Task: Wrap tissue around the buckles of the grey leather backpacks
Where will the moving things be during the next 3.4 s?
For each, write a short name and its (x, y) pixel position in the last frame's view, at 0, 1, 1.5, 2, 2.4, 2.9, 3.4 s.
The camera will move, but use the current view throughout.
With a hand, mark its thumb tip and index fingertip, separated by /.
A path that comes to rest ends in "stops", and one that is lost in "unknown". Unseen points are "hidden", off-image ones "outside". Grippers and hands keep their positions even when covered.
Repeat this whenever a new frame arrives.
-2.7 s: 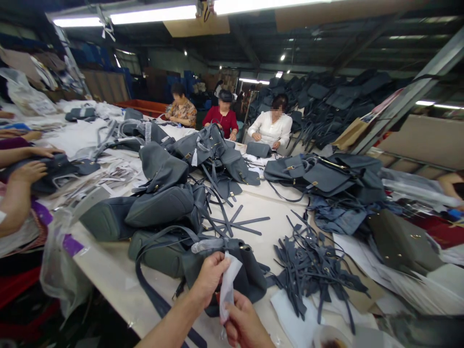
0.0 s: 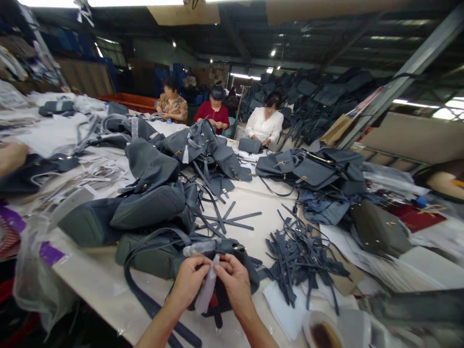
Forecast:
white tissue sheet: (208, 285) hidden hidden (204, 266) (204, 261) (200, 265) (197, 275)
small piece of clear tape: hidden hidden outside (251, 311) (207, 251) (204, 255) hidden
right hand: (214, 264)/(214, 257) outside outside (248, 301)/(252, 318) (211, 256)/(212, 264) (207, 258)/(207, 265) (202, 254)/(205, 248)

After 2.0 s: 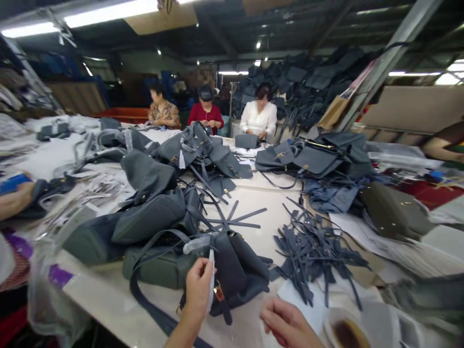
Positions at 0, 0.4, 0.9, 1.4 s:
white tissue sheet: (211, 278) (210, 273) (206, 277) (204, 289)
small piece of clear tape: (265, 325) (212, 262) (210, 266) hidden
left hand: (216, 258)/(215, 270) (213, 267)/(217, 274) (208, 268)/(210, 266) (208, 268)/(202, 268)
right hand: (262, 314)/(268, 333) (217, 266)/(219, 275) (214, 269)/(214, 276) (208, 265)/(210, 258)

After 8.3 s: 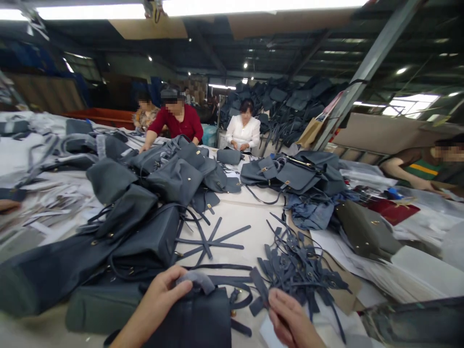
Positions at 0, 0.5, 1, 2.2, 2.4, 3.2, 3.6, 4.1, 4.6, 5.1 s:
grey leather backpack: (194, 317) (177, 343) outside stops
grey leather buckle strap: (261, 288) (183, 306) outside outside outside outside outside outside outside outside
left hand: (193, 282)/(190, 291) (177, 305)/(182, 297) outside outside outside outside outside outside outside/(189, 324) (194, 341)/(192, 337)
right hand: (265, 296)/(268, 310) (181, 327)/(180, 324) outside outside outside outside outside outside outside outside

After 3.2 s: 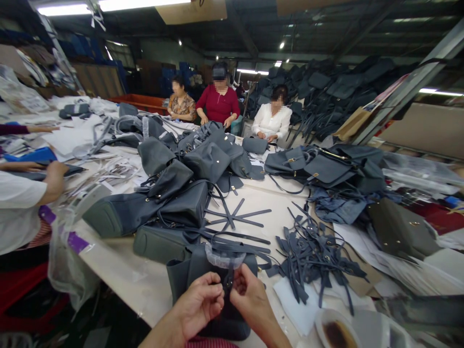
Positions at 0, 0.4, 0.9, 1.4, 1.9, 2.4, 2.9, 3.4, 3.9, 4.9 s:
white tissue sheet: (296, 304) (296, 304) (296, 304) (296, 304) (296, 304) (296, 304) (296, 304) (291, 294) stops
grey leather buckle strap: (228, 285) (229, 286) (224, 301) (218, 303) (220, 270) (221, 263) (220, 264) stops
left hand: (226, 289)/(219, 283) (224, 285)/(230, 290) (221, 274)/(224, 277) (230, 263)/(226, 253) (233, 259)/(228, 261) (231, 255)/(227, 260) (229, 257)/(225, 261) (228, 258)/(225, 262) (227, 257)/(225, 262) (227, 260)/(221, 262)
right hand: (229, 290)/(232, 284) (230, 295)/(234, 279) (223, 317)/(220, 310) (219, 325)/(211, 324) (262, 313)/(255, 300) (326, 336)/(322, 321) (287, 296)/(280, 292) (292, 294)/(291, 305) (289, 292)/(292, 305) (301, 289)/(296, 278)

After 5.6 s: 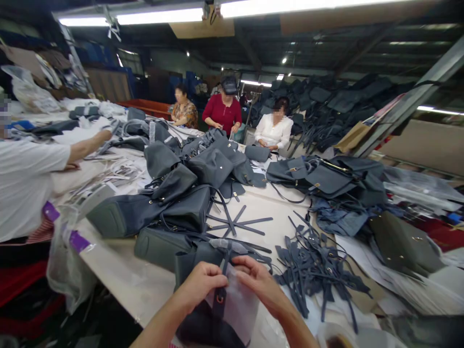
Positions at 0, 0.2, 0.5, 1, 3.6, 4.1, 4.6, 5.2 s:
white tissue sheet: (238, 302) (234, 302) (229, 292) (226, 291) hidden hidden (230, 299) (233, 300)
left hand: (230, 284)/(223, 291) (229, 281)/(224, 290) (227, 282)/(227, 292) (222, 282)/(216, 249) unknown
right hand: (237, 279)/(232, 269) (252, 294)/(240, 283) (235, 285)/(229, 278) (226, 291)/(235, 262) unknown

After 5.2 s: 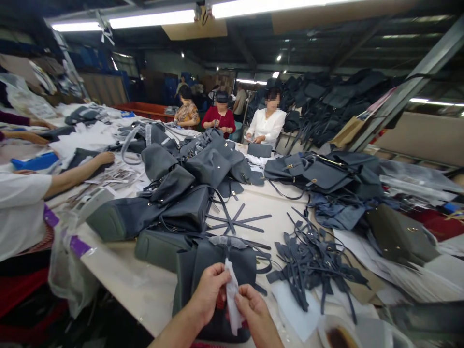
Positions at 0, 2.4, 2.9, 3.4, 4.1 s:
white tissue sheet: (232, 296) hidden (224, 267) (225, 273) (218, 288)
small piece of clear tape: hidden hidden (243, 276) (226, 264) (222, 267)
right hand: (236, 291)/(236, 297) outside (252, 284)/(254, 296) (224, 265)/(230, 278) (221, 270)/(226, 267)

